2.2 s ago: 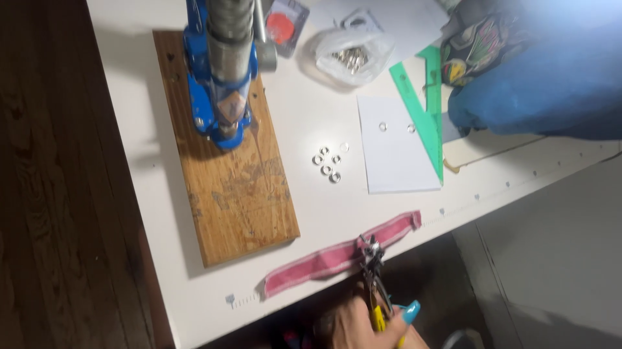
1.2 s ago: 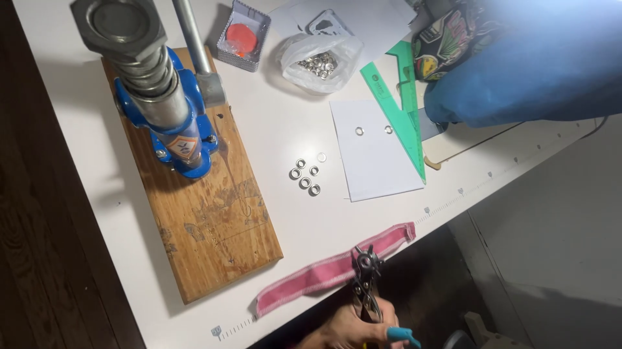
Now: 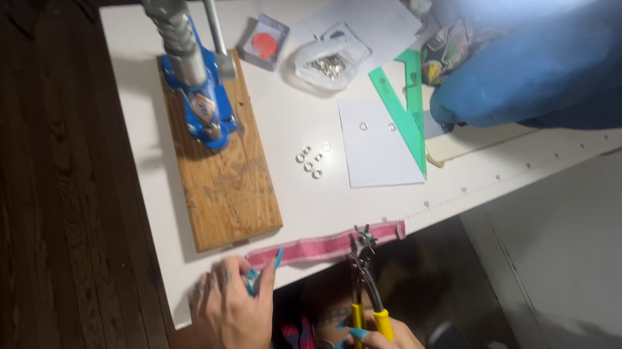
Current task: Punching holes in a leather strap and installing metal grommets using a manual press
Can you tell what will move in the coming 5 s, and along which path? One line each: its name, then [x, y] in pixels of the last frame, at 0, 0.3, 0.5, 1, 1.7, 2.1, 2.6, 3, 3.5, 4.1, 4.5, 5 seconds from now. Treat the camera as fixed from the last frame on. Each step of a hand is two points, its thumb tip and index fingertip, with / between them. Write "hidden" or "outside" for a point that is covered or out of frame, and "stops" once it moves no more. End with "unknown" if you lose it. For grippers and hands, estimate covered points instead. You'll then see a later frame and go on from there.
pink strap: [326, 248] [323, 247] [323, 246] [325, 250] [320, 252] [332, 238] [328, 238] [328, 239] [334, 236] [328, 238] stops
yellow-handled hole punch pliers: [365, 283] [366, 284] [355, 292] [355, 295] [352, 294] [340, 292] [340, 291] [340, 291] [332, 291] stops
left hand: [275, 259]/[247, 278] [293, 277]/[315, 257] [295, 272]/[314, 255] [255, 289]/[234, 284] [265, 300]/[267, 290] [270, 270]/[274, 265] [270, 268]/[272, 259] [272, 267]/[272, 262] [271, 270]/[272, 263] stops
right hand: [358, 330]/[346, 325] [357, 331]/[353, 322] [350, 334]/[347, 327] [345, 331]/[346, 321] [351, 331]/[351, 319] [341, 334]/[335, 318] [337, 328]/[336, 322] [342, 330]/[336, 318] [337, 332]/[340, 324] [337, 330]/[331, 313] [325, 327]/[329, 315] [327, 328]/[333, 316]

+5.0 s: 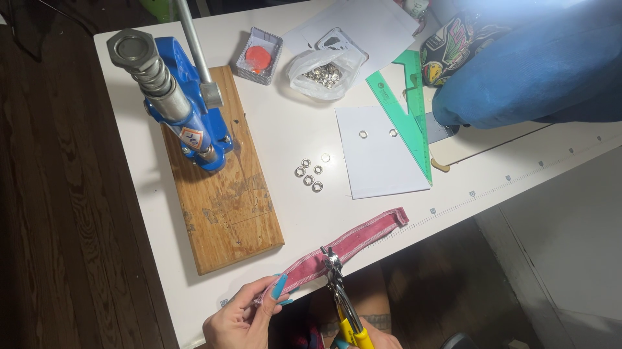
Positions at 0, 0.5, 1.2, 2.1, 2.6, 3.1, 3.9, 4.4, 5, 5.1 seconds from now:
pink strap: [334, 252] [335, 252] [334, 254] [322, 250] [322, 250] [322, 250] [336, 259] [337, 255] stops
yellow-handled hole punch pliers: [343, 299] [344, 298] [342, 297] [328, 295] [336, 278] [348, 291] [341, 298] [333, 304] [325, 304] [325, 303]
right hand: [336, 336]/[343, 322] [339, 331]/[343, 326] [338, 326]/[340, 328] [343, 319]/[333, 299] unknown

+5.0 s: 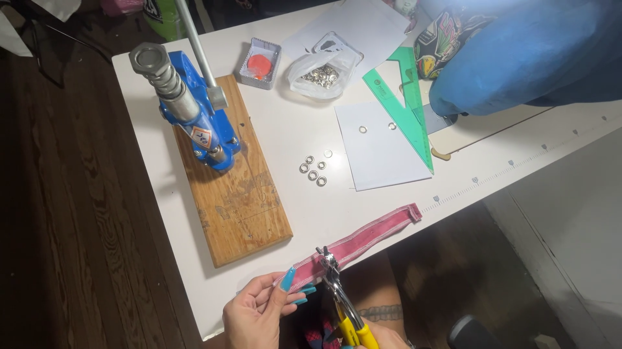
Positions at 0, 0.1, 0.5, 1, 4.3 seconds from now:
pink strap: [347, 246] [347, 246] [348, 246] [349, 246] [368, 241]
yellow-handled hole punch pliers: [341, 298] [341, 298] [340, 299] [339, 300] [372, 289]
left hand: [288, 278]/[287, 274] [288, 278]/[286, 274] [287, 279]/[285, 274] [288, 279]/[286, 274] [292, 321]/[310, 305]
right hand: [340, 338]/[340, 318] [347, 338]/[344, 319] [339, 339]/[340, 316] [334, 343]/[339, 319] [367, 327]/[370, 318]

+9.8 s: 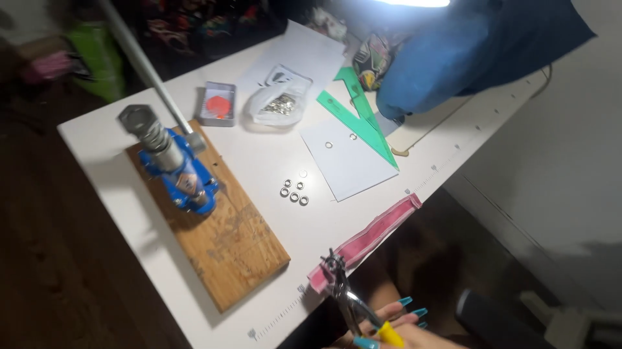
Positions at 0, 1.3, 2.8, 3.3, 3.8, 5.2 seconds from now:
pink strap: [365, 240] [425, 223] [256, 284] [285, 280] [276, 270] [276, 300]
yellow-handled hole punch pliers: [352, 305] [410, 275] [430, 127] stops
left hand: [362, 315]/[395, 309] [365, 261]/[359, 226] [201, 319]/[211, 277] [226, 272]/[230, 245] [240, 260]/[235, 244] [245, 284]/[259, 269]
right hand: [395, 302]/[382, 309] [441, 300]/[433, 322] [303, 259]/[289, 247] [314, 199]/[332, 180] [320, 183]/[314, 177] [259, 238]/[246, 261]

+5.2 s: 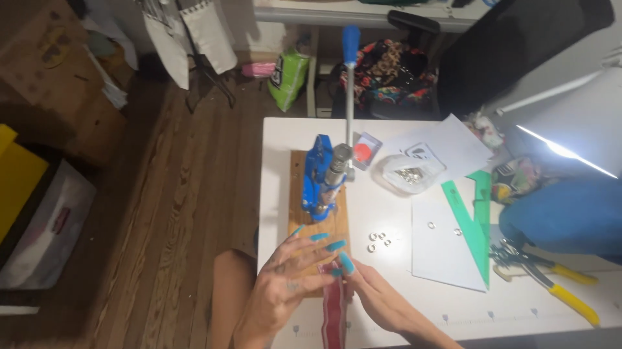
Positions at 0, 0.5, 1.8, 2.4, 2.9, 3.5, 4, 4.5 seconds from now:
pink strap: [333, 310] [313, 294] [307, 208] [307, 203] [307, 208] [303, 208] [306, 205] [311, 205]
left hand: [321, 284]/[337, 280] [303, 269]/[303, 241] [304, 206]/[304, 222] [303, 197]/[301, 214] [301, 201]/[299, 214] [327, 208]/[327, 201] [327, 210]/[324, 196] [333, 209]/[328, 200]
right hand: [345, 261]/[323, 272] [326, 263]/[316, 278] [332, 198]/[330, 224] [332, 199]/[326, 219] stops

